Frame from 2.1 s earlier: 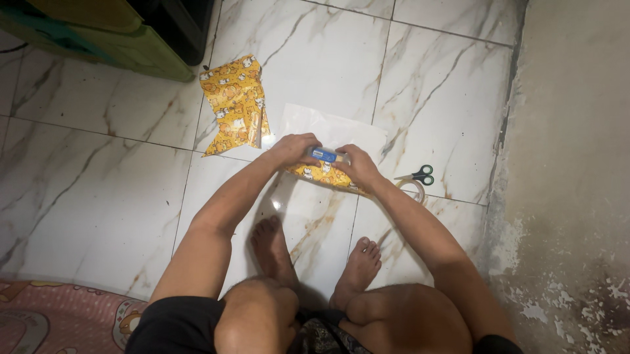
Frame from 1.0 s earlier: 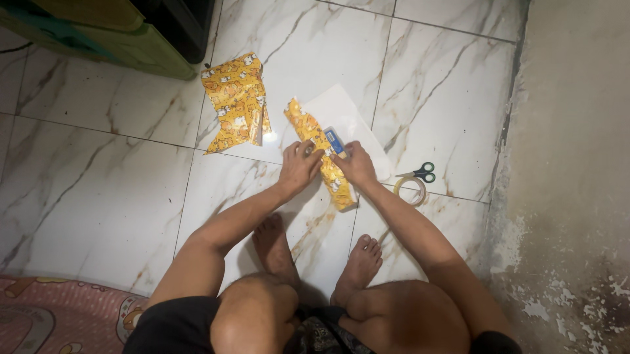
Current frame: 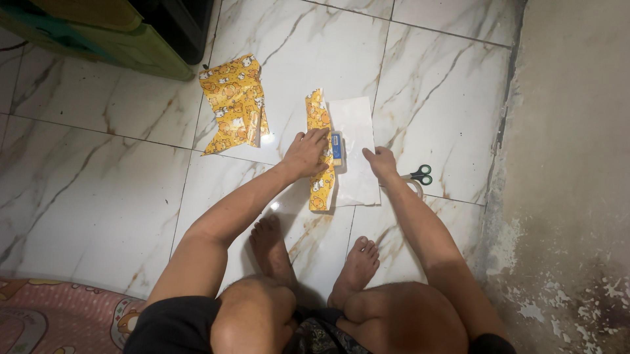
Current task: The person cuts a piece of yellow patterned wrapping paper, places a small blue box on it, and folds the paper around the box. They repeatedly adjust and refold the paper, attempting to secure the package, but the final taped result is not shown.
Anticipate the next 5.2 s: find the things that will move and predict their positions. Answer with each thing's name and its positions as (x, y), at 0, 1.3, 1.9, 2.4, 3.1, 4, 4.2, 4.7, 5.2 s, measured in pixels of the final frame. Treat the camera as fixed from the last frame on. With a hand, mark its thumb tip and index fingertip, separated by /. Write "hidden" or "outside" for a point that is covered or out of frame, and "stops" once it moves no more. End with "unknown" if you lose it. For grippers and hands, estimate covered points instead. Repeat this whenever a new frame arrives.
right hand: (364, 151)/(368, 155) (339, 153)/(338, 140) (336, 163)/(344, 138) (328, 169)/(338, 143) (338, 161)/(344, 147) (343, 161)/(346, 156) (344, 156)/(349, 148) (348, 151)/(344, 151) (342, 159)/(337, 152)

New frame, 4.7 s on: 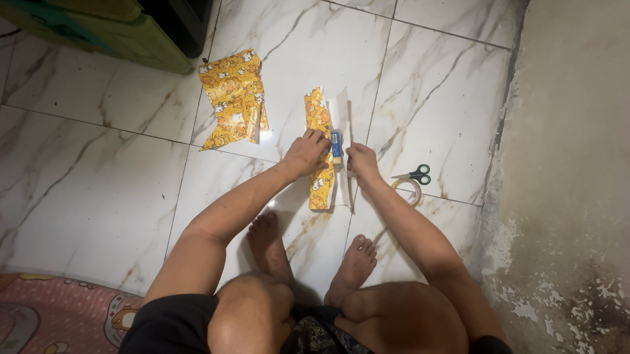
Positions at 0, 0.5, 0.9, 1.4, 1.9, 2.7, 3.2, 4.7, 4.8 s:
yellow patterned wrapping paper sheet with white back: (328, 149) (327, 150) (327, 150) (327, 150) (327, 151) (338, 128) (338, 121) stops
small blue box: (335, 147) hidden hidden hidden hidden hidden hidden (331, 118) (332, 121)
left hand: (325, 168)/(328, 145) (326, 168)/(334, 137) (326, 168)/(332, 147) (326, 167)/(331, 146) (315, 147)/(297, 136) (341, 141)/(326, 114) (341, 135)/(325, 107) (313, 118)/(324, 118) (315, 119)/(327, 119)
right hand: (348, 150)/(344, 149) (342, 157)/(337, 150) (338, 157)/(343, 145) (330, 166)/(344, 137) (329, 166)/(342, 139) (332, 157)/(330, 133) (351, 134)/(350, 115) (343, 135)/(362, 114) (338, 137)/(359, 113)

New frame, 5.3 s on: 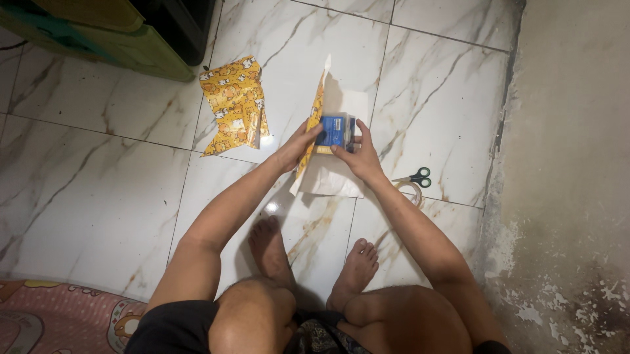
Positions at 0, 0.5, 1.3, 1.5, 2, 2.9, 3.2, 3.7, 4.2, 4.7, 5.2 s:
yellow patterned wrapping paper sheet with white back: (332, 136) (335, 146) (331, 147) (331, 147) (325, 147) (333, 153) (331, 152) (331, 150) (340, 149) (341, 147) (335, 149)
small blue box: (335, 133) (340, 135) (335, 153) (334, 152) (335, 151) (344, 145) (340, 152) (336, 153) (332, 147) stops
left hand: (321, 125)/(320, 117) (295, 138)/(301, 137) (325, 174)/(322, 132) (317, 174)/(311, 133) (309, 185)/(306, 168) (325, 211)/(323, 184) (324, 204)/(324, 188) (293, 140)/(284, 134) (318, 153)/(314, 137) (323, 156)/(315, 131) (321, 152)/(302, 135)
right hand: (334, 148)/(359, 121) (351, 139)/(359, 131) (339, 163)/(352, 150) (338, 172)/(354, 150) (358, 185)/(356, 156) (331, 168)/(362, 138) (328, 168)/(361, 135) (340, 157)/(353, 155) (339, 154)/(347, 150) (338, 152)/(346, 147) (330, 165)/(343, 149)

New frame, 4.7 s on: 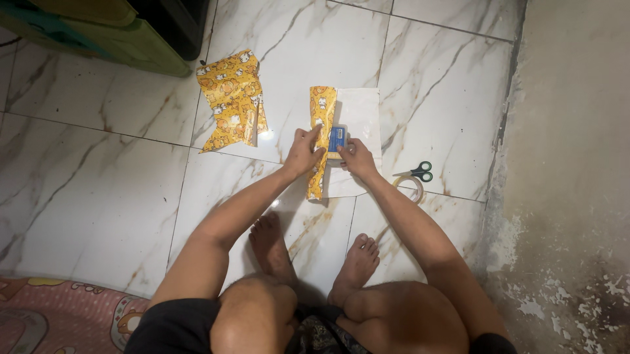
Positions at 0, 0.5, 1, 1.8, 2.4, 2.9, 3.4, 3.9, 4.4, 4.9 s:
left hand: (323, 151)/(315, 126) (321, 147)/(301, 130) (322, 148)/(299, 127) (317, 143)/(297, 129) (315, 140)/(303, 128) (323, 144)/(314, 133) (320, 145)/(309, 134) (313, 147)/(316, 138) (320, 156)/(321, 136) (320, 156)/(320, 135)
right hand: (338, 147)/(346, 142) (330, 161)/(343, 144) (331, 164)/(342, 141) (336, 160)/(342, 134) (334, 161)/(340, 137) (338, 159)/(348, 145) (336, 158)/(346, 143) (334, 157)/(343, 141) (362, 147)/(375, 143) (368, 151)/(372, 156)

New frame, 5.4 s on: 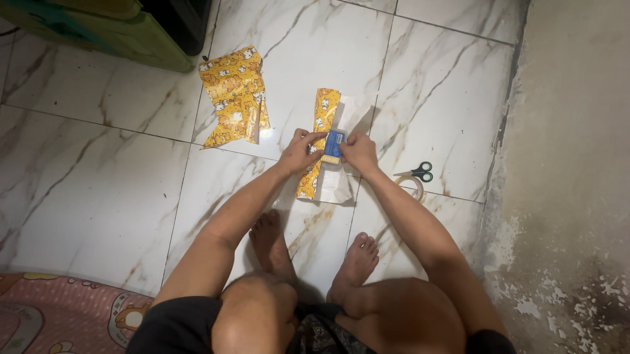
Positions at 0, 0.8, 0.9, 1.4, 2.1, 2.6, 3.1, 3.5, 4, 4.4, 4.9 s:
yellow patterned wrapping paper sheet with white back: (333, 147) (329, 146) (329, 146) (328, 146) (329, 147) (328, 146) (328, 146) (329, 147) (332, 136) (346, 115) (350, 113)
small blue box: (333, 147) (330, 140) (330, 140) hidden hidden hidden hidden (333, 145) (338, 131) (353, 113) (355, 111)
left hand: (322, 154)/(324, 133) (322, 153)/(325, 133) (323, 154)/(325, 133) (321, 153)/(326, 133) (325, 154)/(310, 145) (325, 151)/(315, 143) (325, 153)/(325, 132) (320, 147)/(315, 129) (326, 142)/(314, 124) (338, 128)/(338, 114) (337, 121)/(342, 110)
right hand: (342, 144)/(348, 147) (334, 150)/(334, 145) (336, 150)/(333, 145) (329, 159)/(338, 128) (323, 171)/(339, 126) (332, 151)/(341, 123) (332, 150)/(336, 142) (335, 142)/(346, 133) (338, 141)/(336, 134) (345, 131)/(341, 116) (346, 133)/(350, 109)

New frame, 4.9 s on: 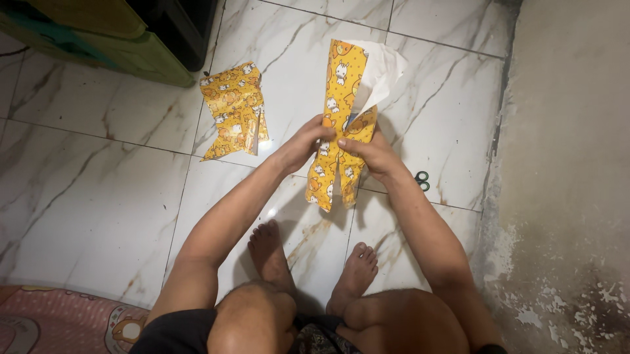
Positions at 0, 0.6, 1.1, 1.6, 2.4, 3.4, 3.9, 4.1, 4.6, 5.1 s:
yellow patterned wrapping paper sheet with white back: (345, 124) (349, 129) (344, 133) (343, 135) (342, 144) (348, 130) stops
left hand: (333, 132)/(338, 121) (340, 133)/(327, 106) (372, 102)/(357, 97) (343, 86)/(332, 87) (326, 62)/(324, 56) (344, 132)/(338, 119) (339, 136)/(338, 108) (335, 144)/(334, 110) (342, 140)/(339, 105) (344, 134)/(324, 103)
right hand: (341, 143)/(345, 120) (342, 142)/(350, 115) (332, 146)/(352, 115) (333, 157)/(361, 115) (336, 163)/(356, 124) (342, 149)/(348, 119) (348, 144)/(346, 124) (348, 141)/(355, 114) (353, 138)/(352, 117) (345, 141)/(342, 126)

